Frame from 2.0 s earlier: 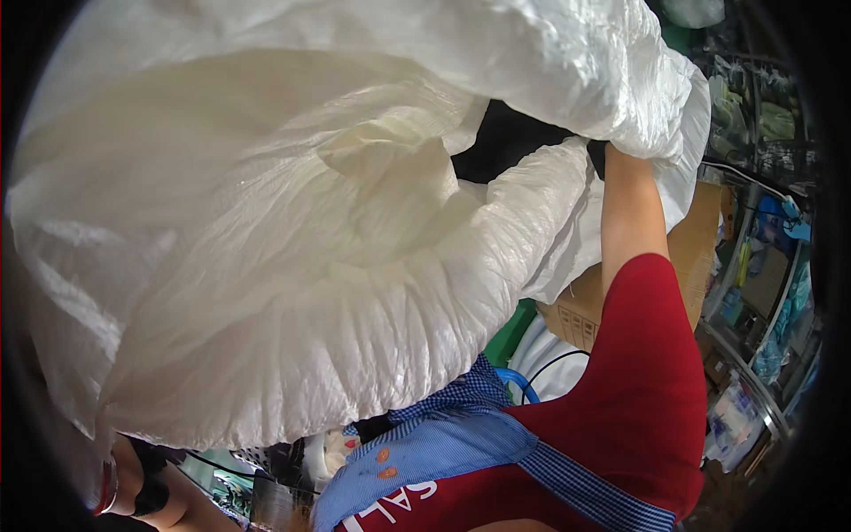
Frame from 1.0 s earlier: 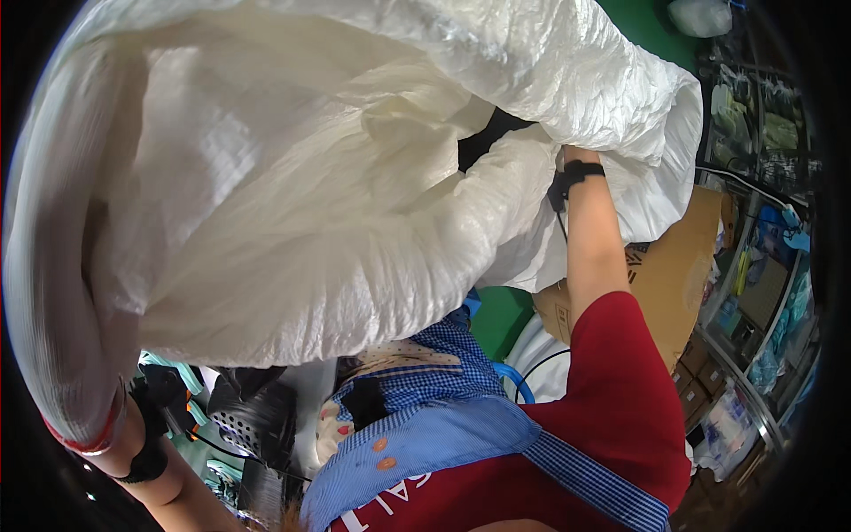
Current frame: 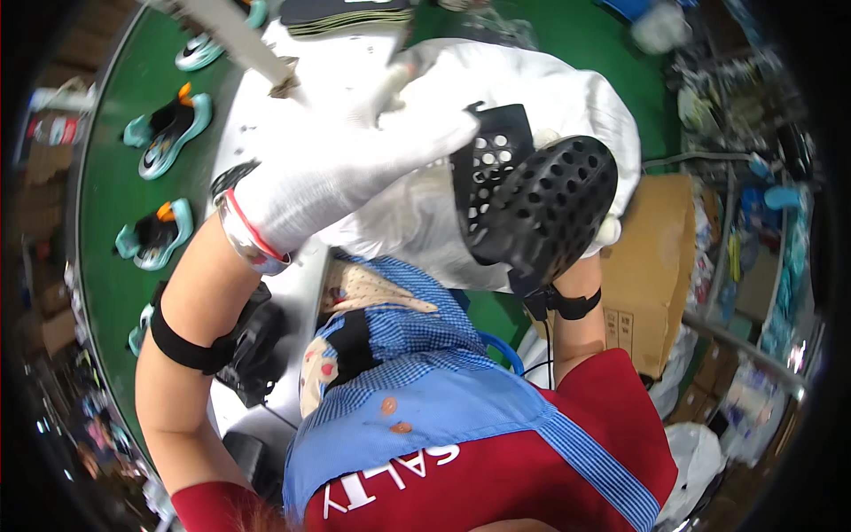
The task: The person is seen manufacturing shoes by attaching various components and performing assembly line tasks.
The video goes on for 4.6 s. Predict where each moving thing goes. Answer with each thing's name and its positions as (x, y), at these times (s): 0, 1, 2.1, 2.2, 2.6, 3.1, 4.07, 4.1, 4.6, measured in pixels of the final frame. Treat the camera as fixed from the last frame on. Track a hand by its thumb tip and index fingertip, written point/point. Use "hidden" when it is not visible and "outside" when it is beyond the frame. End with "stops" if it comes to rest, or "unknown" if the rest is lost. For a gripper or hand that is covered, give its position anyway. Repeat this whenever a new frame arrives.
stack of black perforated shoe inserts: (552, 206) (318, 353) (249, 251) stops
stack of black perforated shoe inserts: hidden hidden (238, 409) (238, 409) (238, 409) (238, 411) (242, 372) stops
black perforated shoe insert: (489, 166) (252, 326) (150, 299) (158, 294) (140, 250) (219, 200) stops
black and teal sneaker: hidden (173, 359) (173, 359) (173, 359) (173, 359) (173, 359) (173, 359) (173, 359) (194, 369)
left hand: (445, 155)/(425, 89) (222, 349)/(205, 273) (122, 304)/(121, 257) (130, 300)/(130, 256) (118, 333)/(137, 296) (250, 435)/(207, 403) (197, 382)/(203, 379) (189, 386)/(193, 390) (190, 393)/(194, 397)
right hand: (599, 211)/(553, 148) (316, 381)/(284, 267) (174, 191)/(163, 169) (145, 225)/(130, 191) (179, 241)/(166, 225) (245, 145)/(245, 126) (276, 342)/(231, 318) (276, 344)/(232, 318) (244, 315)/(222, 299)

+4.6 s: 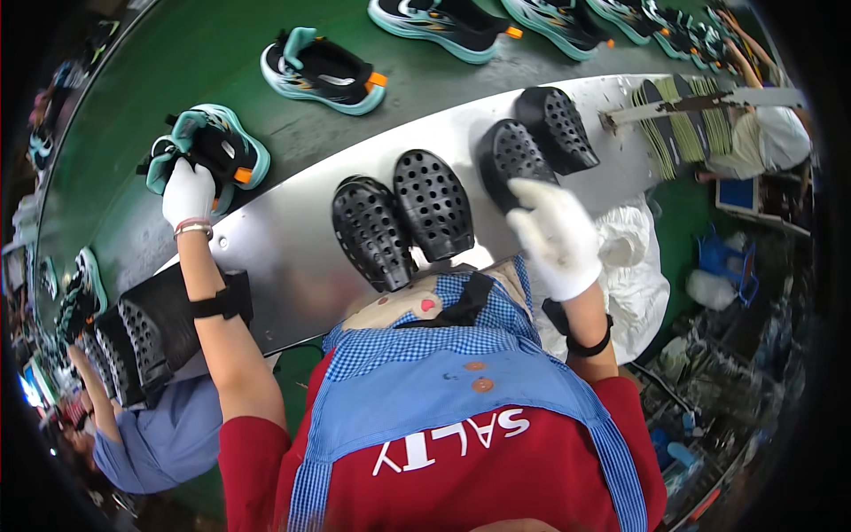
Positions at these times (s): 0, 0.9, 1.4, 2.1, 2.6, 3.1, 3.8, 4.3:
black perforated shoe insert: hidden (520, 162) (532, 167) (331, 148) (298, 86) hidden hidden hidden
black and teal sneaker: (175, 165) (303, 70) (289, 81) (240, 94) (244, 100) (253, 92) (246, 98) (242, 108)
black and teal sneaker: (226, 144) (352, 40) (335, 49) (251, 55) stops
left hand: (199, 160)/(192, 168) (344, 75)/(330, 49) (330, 109)/(323, 81) (263, 92)/(283, 81) (276, 117)/(275, 109) (327, 123)/(309, 117) (309, 120)/(296, 138) (272, 132)/(263, 143)
right hand: (517, 218)/(523, 186) (548, 204)/(540, 172) (555, 209)/(556, 174) (330, 173)/(359, 143) (316, 94)/(350, 87) (284, 94)/(297, 87) (274, 101)/(272, 95) (525, 61)/(529, 63)

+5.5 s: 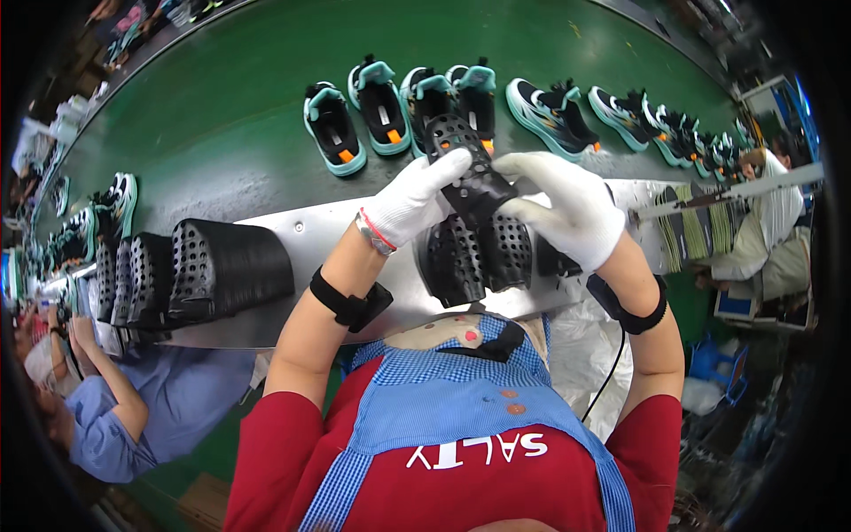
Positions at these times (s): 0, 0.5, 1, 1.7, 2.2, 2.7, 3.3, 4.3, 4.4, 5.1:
black perforated shoe insert: (465, 166) (406, 132) (394, 115) hidden hidden hidden hidden hidden hidden hidden
black perforated shoe insert: hidden hidden hidden hidden hidden hidden (572, 232) (481, 202) (473, 193) (422, 127)
black and teal sneaker: (379, 105) (379, 105) (379, 96) (358, 110) (343, 110) (250, 137) stops
black and teal sneaker: (425, 98) (425, 98) (425, 98) (425, 98) (425, 98) (381, 110) (426, 110) (406, 111) (406, 111) (380, 104)
left hand: (464, 152)/(488, 152) (398, 129)/(408, 121) (395, 145)/(386, 125) (384, 154)/(375, 154) (372, 149)/(364, 150) (390, 148)/(377, 131) (445, 143)/(429, 130) (464, 123)/(489, 129) (456, 124)/(481, 132) (405, 140)/(403, 134)
right hand: (507, 210)/(506, 170) (413, 173)/(448, 156) (397, 108)/(422, 124) (360, 126)/(367, 121) (348, 114)/(350, 109) (594, 167)/(592, 161) (596, 257)/(601, 240) (506, 247)/(508, 183) (493, 239)/(496, 176) (437, 130)/(463, 138)

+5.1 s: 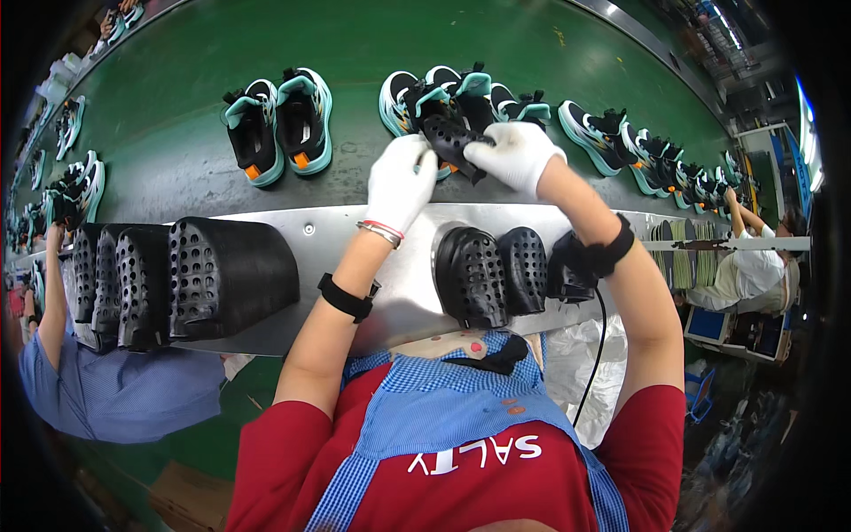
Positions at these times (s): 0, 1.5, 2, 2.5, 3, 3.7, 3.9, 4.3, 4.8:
black perforated shoe insert: hidden hidden (610, 241) (631, 232) (477, 185) (443, 131) (439, 122) hidden hidden
black and teal sneaker: (412, 113) (385, 112) (376, 114) (344, 112) stops
black and teal sneaker: (465, 96) (465, 96) (465, 96) (465, 96) (465, 96) (465, 96) (400, 93) (403, 105) (385, 110)
left hand: (431, 154)/(428, 147) (404, 166)/(391, 158) (372, 153)/(374, 127) (461, 156)/(461, 128) (476, 183)/(491, 172) (438, 153)/(424, 142) (429, 154)/(425, 126) (424, 167)/(423, 153) (411, 169)/(410, 163)
right hand: (471, 151)/(490, 160) (421, 144)/(430, 143) (618, 275)/(623, 260) (635, 272)/(645, 255) (504, 240)/(515, 198) (459, 143)/(463, 159) (452, 123)/(471, 139) (418, 128)/(431, 126) (395, 129)/(414, 126)

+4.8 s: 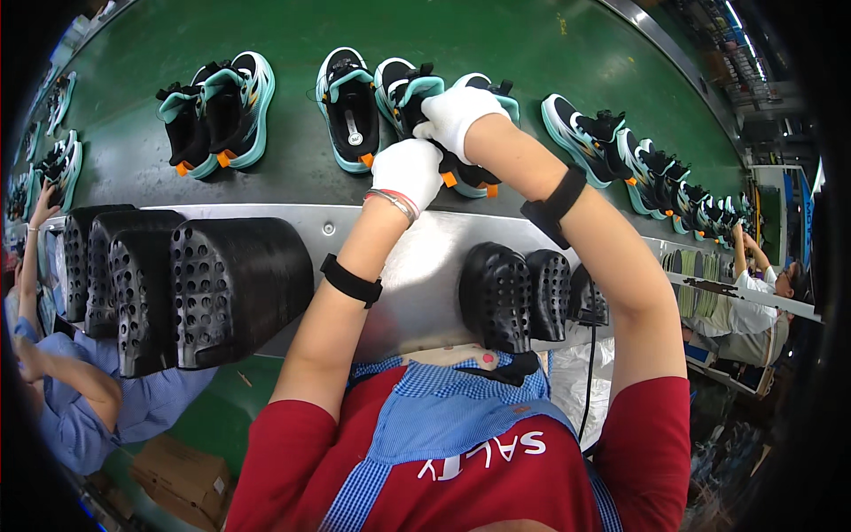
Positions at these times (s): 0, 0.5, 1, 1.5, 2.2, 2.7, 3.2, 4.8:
black perforated shoe insert: hidden hidden hidden (601, 289) (597, 286) (599, 281) (594, 251) hidden
black and teal sneaker: (407, 101) (386, 99) (361, 89) (319, 87) stops
black and teal sneaker: (481, 126) (481, 126) (481, 126) (459, 122) (482, 130) (481, 134) (524, 144) (459, 106)
left hand: (431, 173)/(430, 165) (429, 165)/(418, 157) (399, 145)/(395, 114) (478, 175)/(465, 156) (498, 180)/(478, 165) (493, 180)/(471, 164) (587, 178)/(584, 172) (491, 181)/(471, 170)
right hand: (420, 131)/(440, 128) (418, 123)/(416, 115) (669, 225)/(666, 217) (598, 319)/(610, 301) (582, 317)/(596, 295) (587, 312)/(600, 288) (593, 310)/(611, 274) (465, 124)/(476, 128)

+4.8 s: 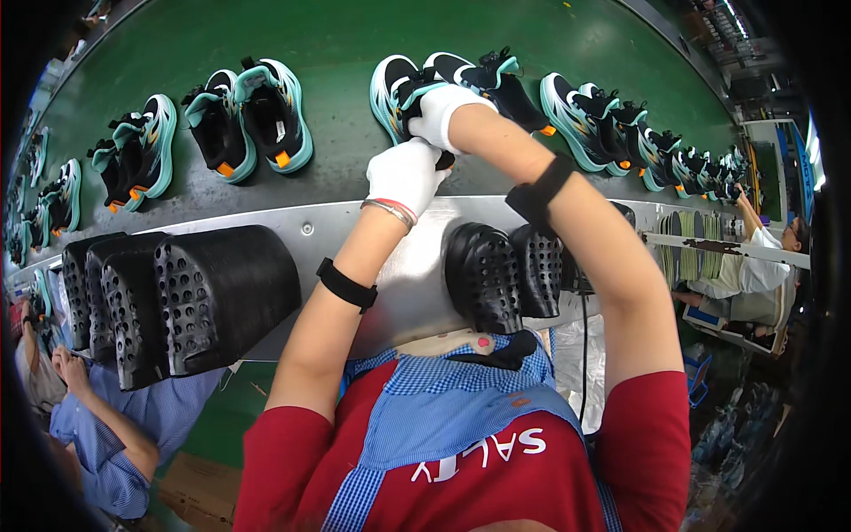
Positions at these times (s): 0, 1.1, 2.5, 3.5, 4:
black perforated shoe insert: hidden (630, 238) (498, 175) (479, 118) hidden
black and teal sneaker: (404, 101) (398, 119) (355, 102) stops
black and teal sneaker: (489, 88) (489, 88) (489, 88) (446, 97) (425, 98)
left hand: (450, 169)/(429, 162) (400, 160)/(386, 143) (487, 164)/(485, 145) (477, 162)/(471, 148) (459, 166)/(440, 161)
right hand: (412, 118)/(427, 120) (625, 207)/(622, 202) (519, 226)/(521, 184) (487, 119)/(510, 130) (438, 124)/(451, 123)

